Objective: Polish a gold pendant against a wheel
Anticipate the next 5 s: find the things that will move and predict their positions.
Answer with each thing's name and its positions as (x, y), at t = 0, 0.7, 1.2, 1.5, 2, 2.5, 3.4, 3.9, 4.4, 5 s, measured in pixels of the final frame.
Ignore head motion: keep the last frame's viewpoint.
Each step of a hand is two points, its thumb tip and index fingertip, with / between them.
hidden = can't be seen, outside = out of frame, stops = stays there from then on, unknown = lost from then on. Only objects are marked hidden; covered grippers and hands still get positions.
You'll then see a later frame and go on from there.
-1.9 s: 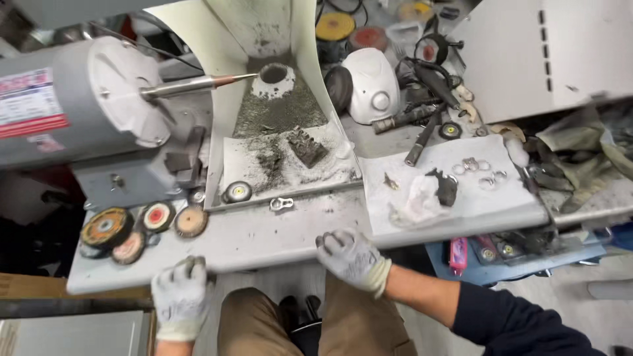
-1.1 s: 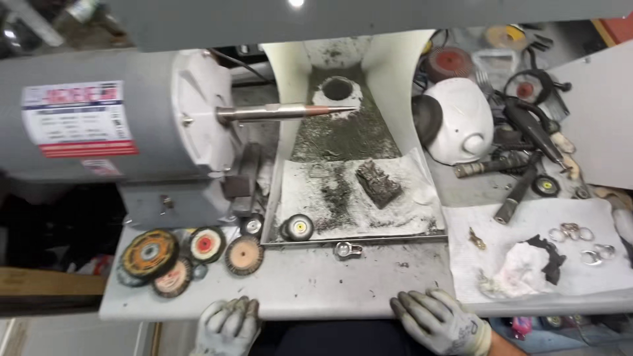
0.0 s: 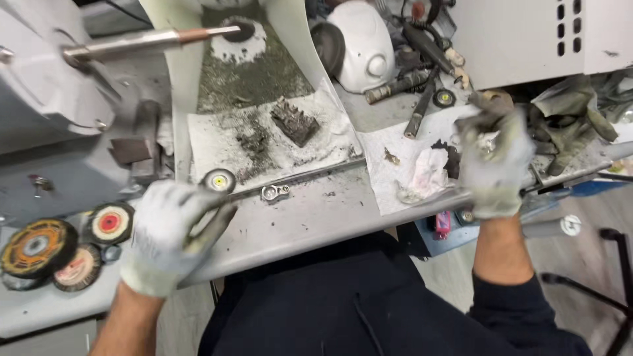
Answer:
crumpled white tissue: (425, 176) (422, 175) (462, 82) (455, 88) stops
dark ragged leather scrap: (448, 158) (448, 158) (448, 158) (440, 161) (485, 79) (388, 108) (372, 118) stops
small polishing wheel with yellow center: (219, 182) (219, 182) (219, 182) (219, 182) (219, 182) (219, 182) (219, 182) (219, 182) (225, 181) (225, 169)
left hand: (233, 208)/(225, 198) (322, 214)/(320, 200) (318, 212)/(315, 200) (316, 214)/(315, 203) (317, 209)/(316, 199) (318, 212)/(320, 202) (316, 213)/(316, 203) (292, 212)/(292, 202) (192, 187)/(202, 173) (193, 158)/(209, 153)
right hand: (475, 121)/(476, 113) (423, 164)/(434, 148) (483, 95)/(526, 56) (428, 180)/(449, 138) (485, 80)/(500, 58) (374, 119)/(385, 79) (411, 103)/(422, 101) (408, 113)/(429, 132) (374, 146)/(372, 132) (243, 159)/(238, 135)

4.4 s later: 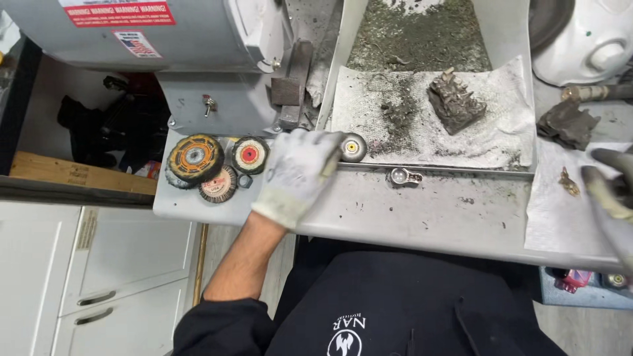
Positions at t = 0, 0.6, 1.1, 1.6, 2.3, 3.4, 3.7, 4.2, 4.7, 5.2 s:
small polishing wheel with yellow center: (351, 147) (355, 132) (412, 105) (405, 102) (449, 3) outside outside outside outside hidden
left hand: (332, 153)/(344, 140) (342, 123)/(357, 119) (406, 64)/(410, 50) (411, 114)/(406, 97) (443, 9)/(432, 4) outside outside outside outside outside
right hand: (563, 168)/(566, 147) (404, 144)/(402, 112) (435, 60)/(435, 44) (432, 89)/(434, 69) (468, 1)/outside outside/(476, 1) outside outside/(456, 2) outside (410, 15)/outside

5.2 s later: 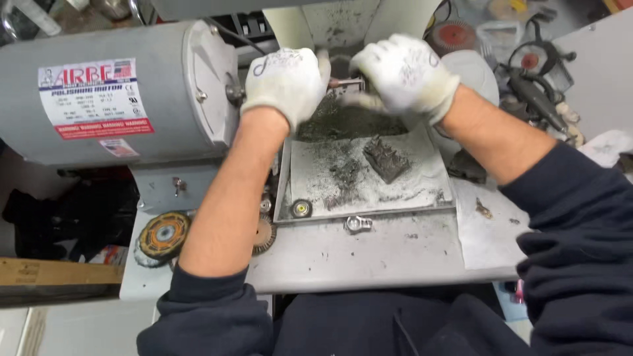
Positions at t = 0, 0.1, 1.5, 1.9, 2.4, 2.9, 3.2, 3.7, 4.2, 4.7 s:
grooved polishing compound block: (386, 159) (386, 159) (386, 159) (386, 159) (390, 148) (382, 146) (372, 134) (369, 131) (369, 114) (372, 112)
left hand: (323, 49)/(309, 81) (329, 39)/(315, 72) (327, 45)/(315, 74) (330, 43)/(316, 72) (262, 168)/(249, 161) (176, 172)/(175, 165) (192, 181)/(169, 161) (183, 176)/(173, 170) (313, 166)/(307, 139) (375, 145)/(358, 98)
right hand: (337, 92)/(357, 60) (346, 62)/(363, 61) (337, 60)/(352, 70) (340, 63)/(369, 83) (382, 164)/(397, 127) (373, 167)/(395, 142) (369, 146)/(369, 133) (369, 143)/(372, 132) (371, 128)/(374, 109) (367, 124)/(377, 106)

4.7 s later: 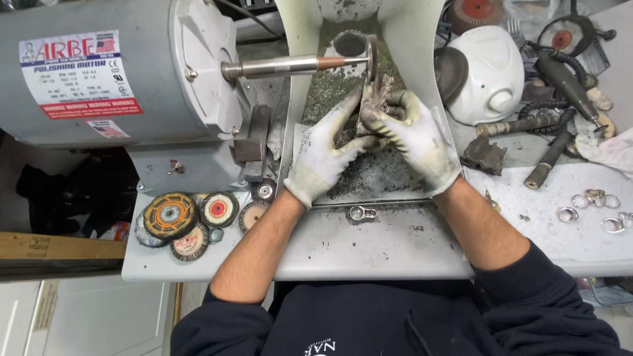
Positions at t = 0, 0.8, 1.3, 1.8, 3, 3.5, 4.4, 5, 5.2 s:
grooved polishing compound block: (373, 104) (372, 100) (401, 138) (408, 151) stops
gold pendant: hidden hidden hidden hidden hidden hidden (500, 208) (371, 111) (363, 112)
tiny metal jewelry piece: (524, 217) (524, 217) (524, 217) (524, 217) (455, 162) (373, 118) (446, 171) (501, 210) (501, 210)
left hand: (374, 140)/(358, 89) (378, 141)/(362, 89) (363, 180)/(367, 153) (343, 188)/(344, 171) (364, 170)/(372, 152) (369, 128)/(367, 113) (390, 167)/(395, 163) (368, 117)/(363, 104) (357, 113)/(353, 104)
right hand: (367, 117)/(379, 97) (365, 114)/(383, 96) (395, 164)/(431, 126) (538, 226)/(552, 213) (454, 172)/(468, 158) (378, 126)/(387, 110) (498, 210)/(503, 208) (375, 114)/(383, 112) (367, 114)/(369, 110)

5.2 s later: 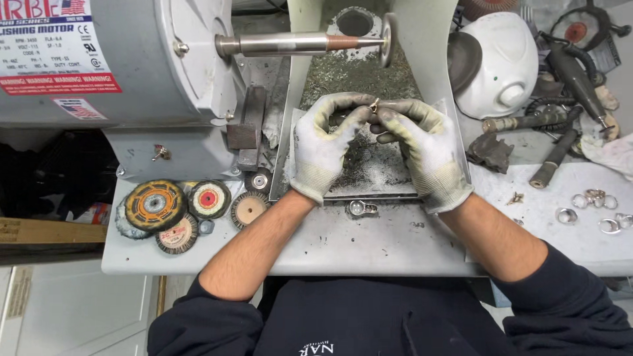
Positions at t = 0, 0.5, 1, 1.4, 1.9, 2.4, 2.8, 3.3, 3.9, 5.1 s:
gold pendant: (375, 105) (366, 91) (375, 79) (374, 77) (371, 72) (373, 69) (374, 69) (376, 69) (375, 70) (374, 78)
left hand: (369, 106)/(364, 95) (360, 91)/(358, 84) (371, 82)/(365, 76) (366, 78)/(360, 72) (365, 83)/(360, 69) (368, 79)/(363, 67) (368, 78)/(364, 66) (370, 77)/(365, 66) (369, 78)/(364, 68) (371, 87)/(363, 74)
right hand: (379, 108)/(381, 103) (365, 95)/(376, 84) (373, 84)/(384, 77) (374, 79)/(386, 73) (376, 78)/(385, 74) (378, 75)/(386, 70) (379, 78)/(388, 71) (382, 77)/(389, 73) (380, 77)/(388, 72) (379, 81)/(384, 77)

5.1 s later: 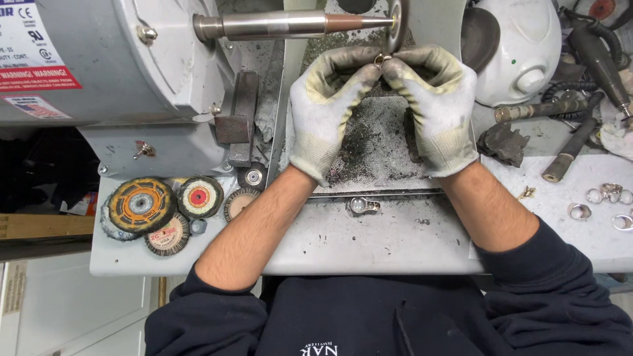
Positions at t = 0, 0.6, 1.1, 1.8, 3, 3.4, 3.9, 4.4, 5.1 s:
gold pendant: (381, 58) (383, 47) (383, 45) (382, 53) (382, 63) (382, 52) (383, 47) (384, 63) (377, 72)
left hand: (378, 70)/(368, 54) (377, 58)/(372, 43) (377, 56)/(371, 44) (376, 66)/(371, 50) (374, 72)/(368, 59) (378, 65)/(372, 50) (378, 56)/(374, 44) (375, 70)/(374, 57) (372, 75)/(377, 67)

